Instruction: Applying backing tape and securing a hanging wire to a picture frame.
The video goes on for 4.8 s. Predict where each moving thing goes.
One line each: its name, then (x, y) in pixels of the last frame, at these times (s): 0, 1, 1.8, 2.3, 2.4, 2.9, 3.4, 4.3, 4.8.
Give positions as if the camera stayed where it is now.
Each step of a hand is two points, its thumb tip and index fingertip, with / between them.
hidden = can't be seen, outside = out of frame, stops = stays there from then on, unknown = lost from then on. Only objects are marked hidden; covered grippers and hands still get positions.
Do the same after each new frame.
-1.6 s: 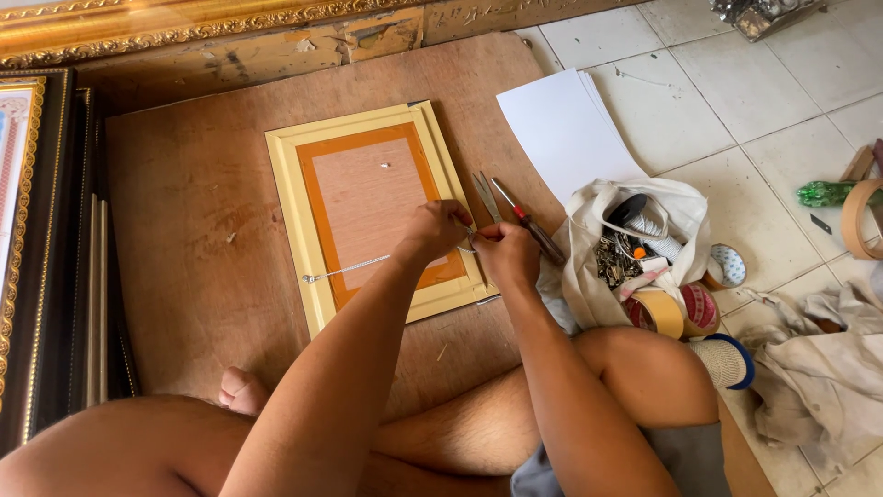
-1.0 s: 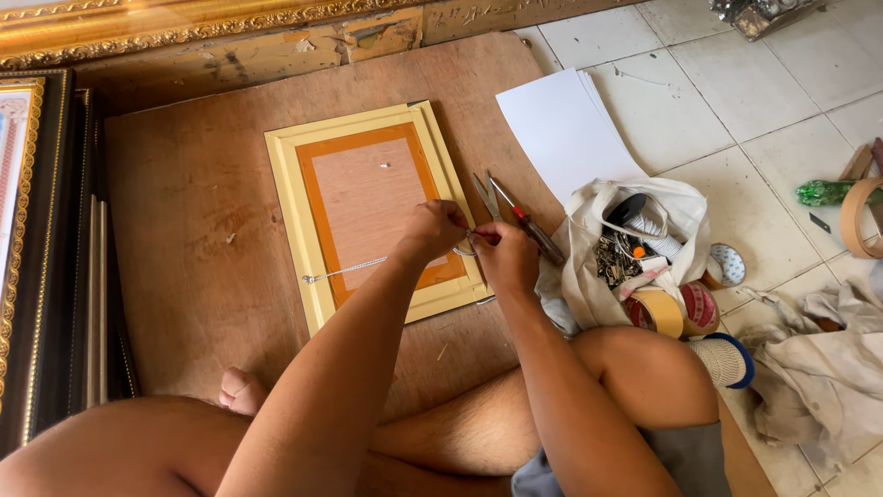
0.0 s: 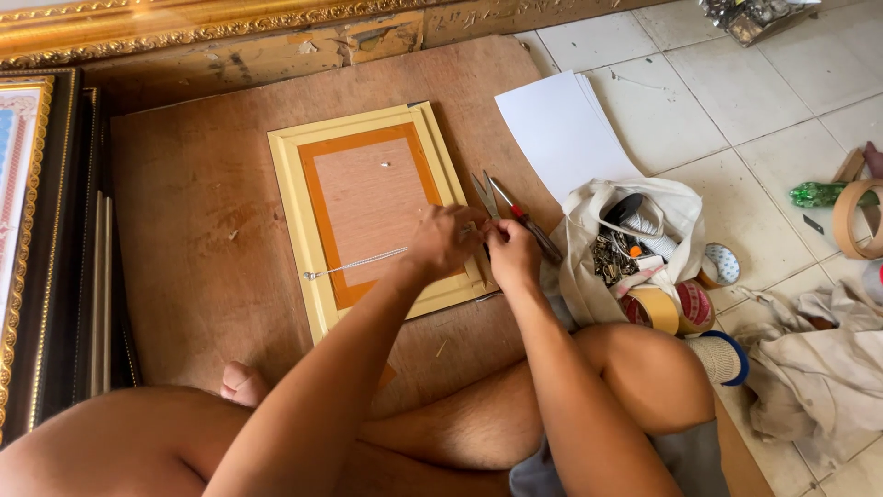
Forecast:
white hanging cord: (395, 253) (387, 254) (385, 257) (388, 251) (388, 251) (388, 253) (386, 252) (369, 256) (367, 258)
left hand: (483, 231)/(491, 227) (474, 200)/(479, 205) (461, 234)/(464, 228) (453, 232)/(458, 225) (453, 231)/(457, 225) (459, 228)/(456, 227) (458, 225)/(456, 228) (463, 229)/(463, 227) (462, 229)/(463, 228)
right hand: (487, 230)/(487, 228) (489, 197)/(480, 188) (477, 238)/(479, 233) (469, 241)/(479, 237) (469, 240)/(476, 237) (466, 242)/(471, 238) (467, 241)/(472, 244) (471, 232)/(492, 222) (465, 234)/(478, 221)

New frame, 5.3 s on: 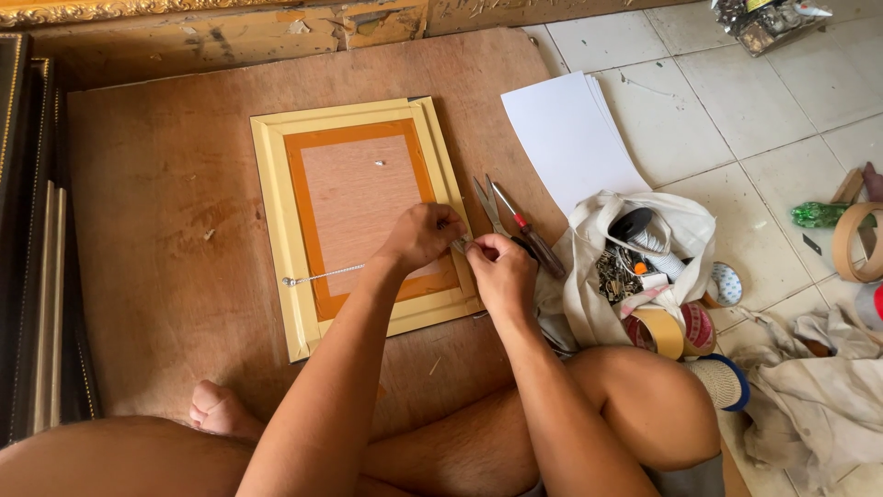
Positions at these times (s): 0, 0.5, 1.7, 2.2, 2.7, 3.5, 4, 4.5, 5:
white hanging cord: (359, 266) (369, 263) stops
black-handled scissors: (497, 224) (497, 224) (497, 224) (497, 224) (497, 224) (490, 217) (507, 223) (522, 259) (513, 279)
right hand: (469, 251)/(472, 248) (472, 256)/(476, 259) (473, 250)/(472, 244) (472, 252)/(473, 246) (470, 247)/(469, 242) (487, 232)/(492, 215) (502, 232)/(509, 235) (518, 227)/(507, 226) (489, 253)/(498, 260)

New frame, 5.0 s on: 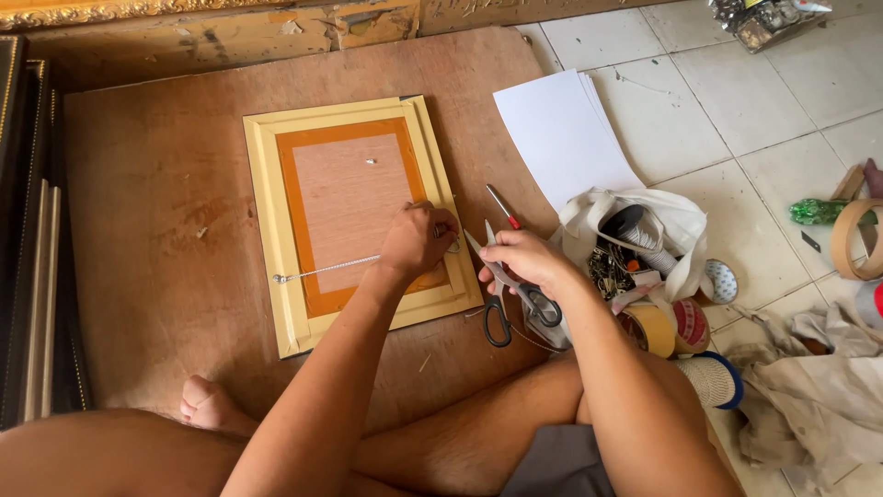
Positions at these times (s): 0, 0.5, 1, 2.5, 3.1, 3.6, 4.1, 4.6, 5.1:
black-handled scissors: (504, 277) (500, 282) (501, 282) (485, 288) stops
right hand: (483, 252)/(493, 259) (479, 263)/(485, 270) (480, 260)/(488, 269) (471, 263)/(476, 270) stops

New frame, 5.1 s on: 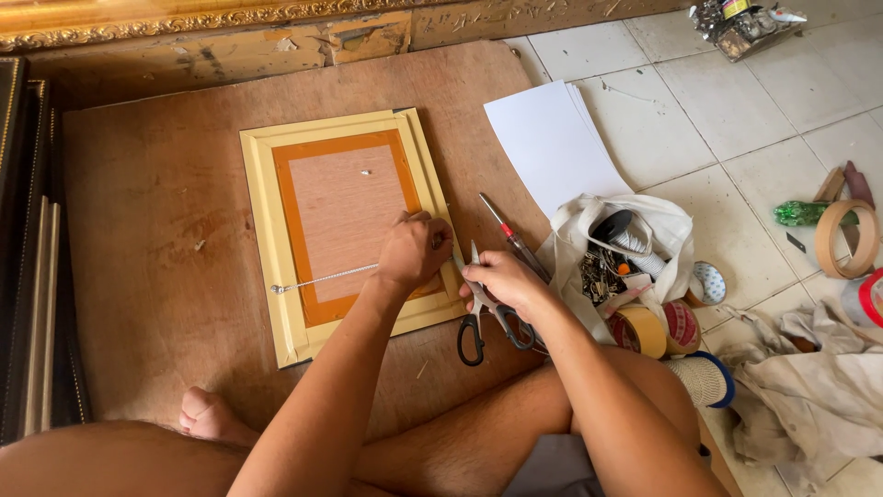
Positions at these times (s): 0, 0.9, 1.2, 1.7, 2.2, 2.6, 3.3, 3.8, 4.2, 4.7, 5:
white hanging cord: (367, 268) (367, 269) (368, 269) (367, 269) (365, 271) (364, 271) (357, 272) (336, 279) stops
black-handled scissors: (480, 294) (480, 297) (480, 297) (478, 296) (472, 302) (475, 300) (490, 292) (523, 281) (526, 256) stops
left hand: (449, 240)/(444, 239) (448, 245)/(444, 243) (448, 245)/(444, 242) (449, 246)/(446, 243) (447, 249)/(443, 246) (446, 249)/(440, 247) (449, 247)/(441, 246) (427, 265)/(435, 251) (433, 265)/(436, 261) (431, 263)/(435, 261) (433, 256)/(441, 254)
right hand: (466, 272)/(469, 277) (466, 273)/(468, 277) (464, 273)/(467, 277) (464, 270)/(466, 273) (461, 273)/(465, 279) (458, 271)/(461, 277) (470, 281)/(483, 266) (512, 259)/(538, 238) (466, 241)/(446, 234) (463, 242)/(459, 238) (468, 250)/(460, 227)

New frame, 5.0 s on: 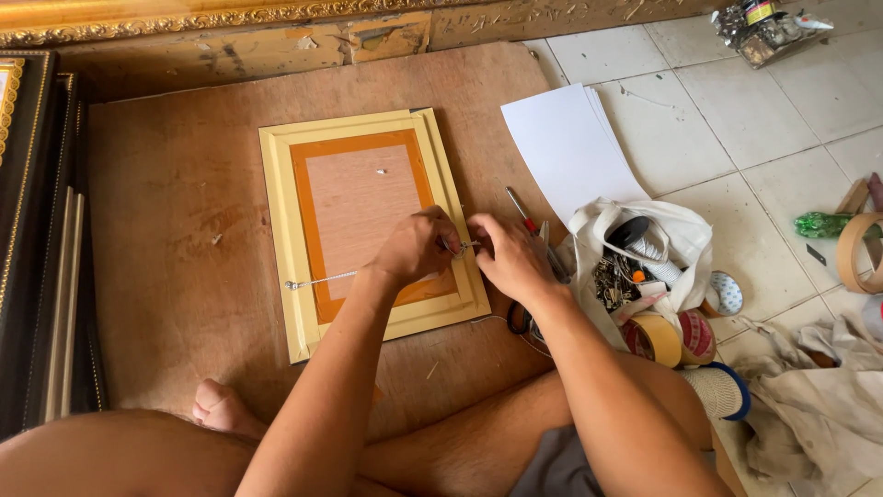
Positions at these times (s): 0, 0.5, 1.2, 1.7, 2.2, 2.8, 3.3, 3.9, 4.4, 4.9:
white hanging cord: (352, 273) (378, 266) (380, 267) (384, 265) (383, 270) (350, 282) (355, 291) (361, 294) (360, 273) (365, 278)
left hand: (446, 255)/(454, 254) (450, 235)/(455, 237) (470, 239)/(477, 237) (467, 235)/(470, 235) (471, 245)/(475, 244) (427, 328)/(404, 269) (429, 331)/(416, 314) (434, 338)/(432, 308) (434, 270)/(437, 261) (448, 266)/(443, 271)
right hand: (480, 251)/(473, 228) (478, 243)/(481, 243) (477, 245)/(471, 245) (483, 248)/(474, 233) (467, 252)/(465, 238) (468, 259)/(457, 252) (467, 260)/(455, 257) (450, 261)/(438, 259) (462, 242)/(455, 241) (485, 213)/(479, 210)

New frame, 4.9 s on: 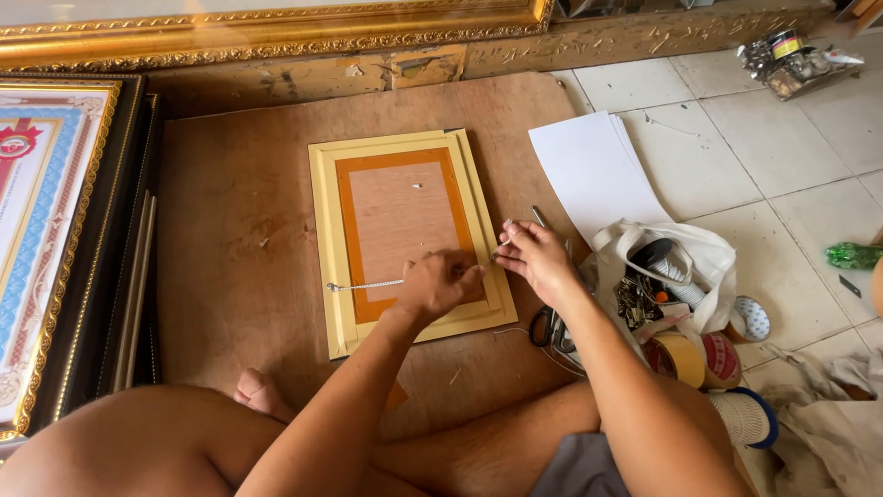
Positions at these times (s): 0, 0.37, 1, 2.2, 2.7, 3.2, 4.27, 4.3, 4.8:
left hand: (477, 273)/(472, 278) (480, 276)/(475, 283) (472, 264)/(471, 279) (470, 265)/(471, 257) (478, 270)/(466, 252) (489, 263)/(485, 261) (489, 269)/(487, 264) (489, 270)/(487, 265) (507, 300)/(474, 291)
right hand: (513, 225)/(507, 222) (518, 214)/(517, 216) (500, 250)/(500, 246) (483, 260)/(476, 252) (488, 263)/(477, 253) (507, 267)/(481, 226) (510, 264)/(507, 269) (508, 265)/(506, 275) (508, 230)/(503, 229)

